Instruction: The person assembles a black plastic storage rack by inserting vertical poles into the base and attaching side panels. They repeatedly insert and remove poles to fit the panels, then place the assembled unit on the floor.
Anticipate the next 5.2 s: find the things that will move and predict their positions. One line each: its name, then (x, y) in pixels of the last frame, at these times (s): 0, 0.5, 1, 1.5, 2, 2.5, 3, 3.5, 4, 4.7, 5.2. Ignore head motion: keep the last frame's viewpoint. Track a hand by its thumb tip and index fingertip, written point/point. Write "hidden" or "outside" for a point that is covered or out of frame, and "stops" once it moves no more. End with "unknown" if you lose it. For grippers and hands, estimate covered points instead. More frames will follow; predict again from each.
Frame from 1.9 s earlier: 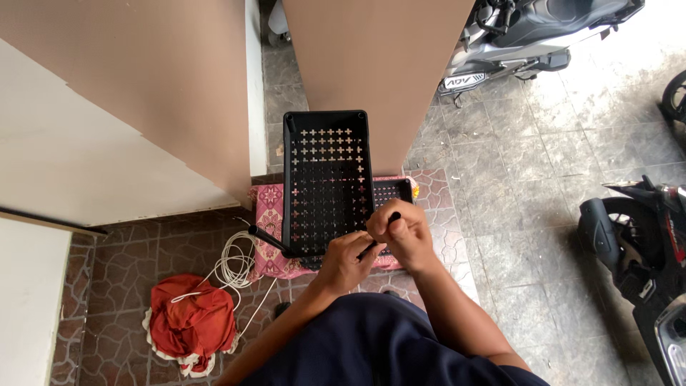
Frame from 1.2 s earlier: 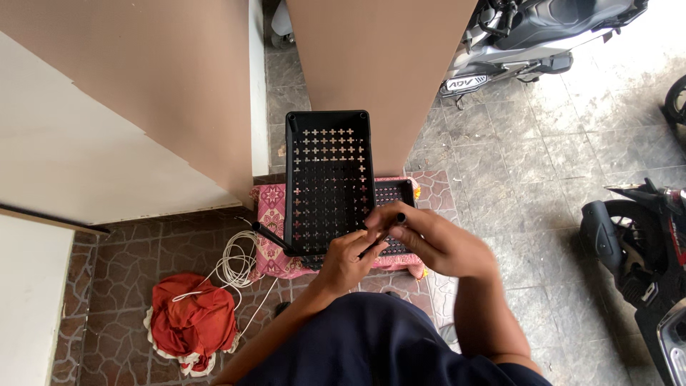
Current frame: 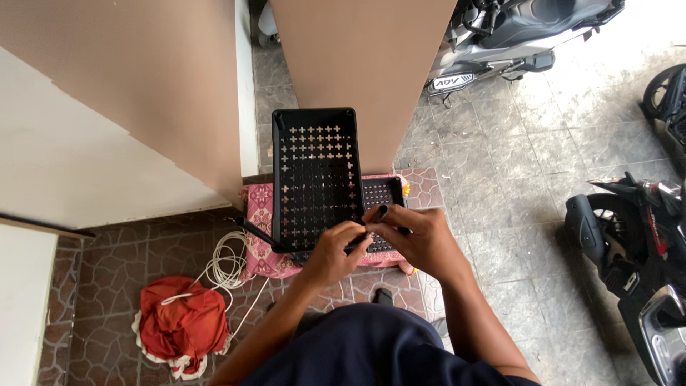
black plastic basket rack: (317, 182) (311, 186) (307, 186) (307, 184) (303, 184) (303, 185) (300, 184) (300, 186) (301, 183) stops
black rack pole: (367, 228) (358, 233) (355, 232) (353, 229) (351, 229) (349, 229) (345, 229) (347, 229) (345, 227) (349, 221) (351, 219)
left hand: (373, 242)/(369, 236) (368, 242)/(365, 231) (364, 243)/(362, 241) (363, 241)/(360, 235) (360, 242)/(358, 234) (358, 239)/(357, 234) (356, 237)/(351, 229) (354, 238)/(352, 234) (355, 237)/(353, 232) (359, 235)/(351, 220) (358, 231)/(356, 223)
right hand: (371, 228)/(371, 216) (367, 229)/(359, 220) (360, 230)/(360, 218) (356, 231)/(357, 226) (359, 228)/(345, 215) (355, 224)/(350, 211) (346, 230)/(343, 223) (350, 228)/(343, 209) (352, 223)/(344, 212) (351, 221)/(341, 205) (353, 216)/(351, 204)

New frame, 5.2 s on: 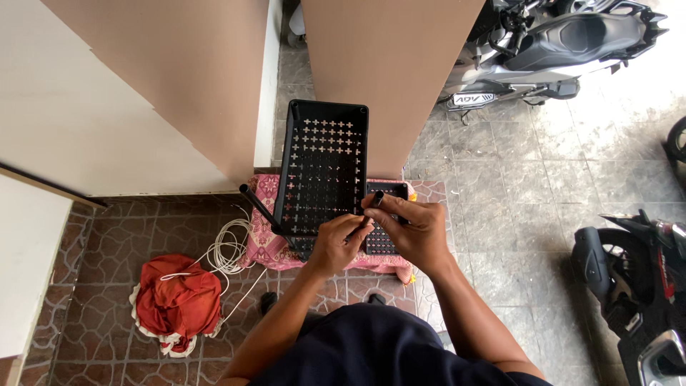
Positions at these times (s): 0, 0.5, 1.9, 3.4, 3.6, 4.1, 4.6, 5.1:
black rack pole: (367, 216) (368, 214) (368, 216) (367, 224) (351, 239) (317, 251) (254, 228) (234, 204)
left hand: (370, 229)/(370, 221) (376, 225)/(369, 209) (391, 220)/(381, 190) (362, 239)/(354, 237) (350, 255)/(337, 252) (323, 257)/(309, 261) (278, 239)/(268, 233) (275, 224)/(253, 207)
right hand: (370, 212)/(370, 200) (375, 211)/(363, 183) (371, 212)/(367, 205) (358, 181)/(363, 155) (354, 198)/(366, 171) (387, 155)/(387, 139) (392, 173)/(398, 153) (387, 195)/(391, 183)

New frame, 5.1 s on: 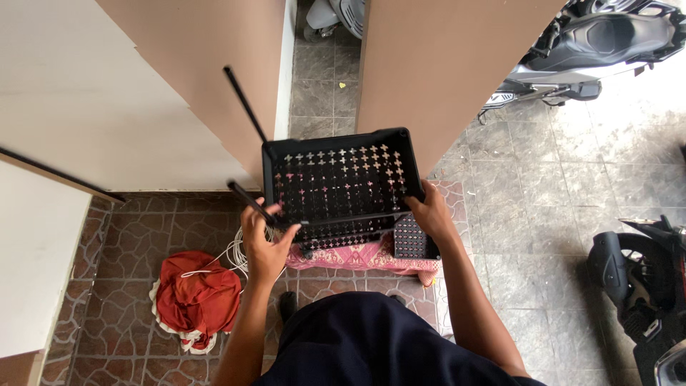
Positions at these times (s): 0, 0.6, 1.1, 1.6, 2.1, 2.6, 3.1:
black plastic basket rack: (341, 180) (340, 181) (339, 190) (343, 185) (358, 188) stops
black rack pole: (255, 206) (238, 182) (232, 143) (272, 83) (309, 77) (321, 72) (321, 70)
left hand: (296, 227)/(276, 210) (339, 229)/(289, 219) (331, 222)/(293, 201) (309, 198)/(301, 180) (327, 220)/(314, 190) (328, 217)/(318, 191) (324, 212)/(315, 187)
right hand: (408, 198)/(412, 186) (399, 173)/(418, 132) (415, 191)/(423, 179) (386, 215)/(391, 197) (395, 227)/(398, 208) (392, 229)/(397, 208) (404, 222)/(409, 202)

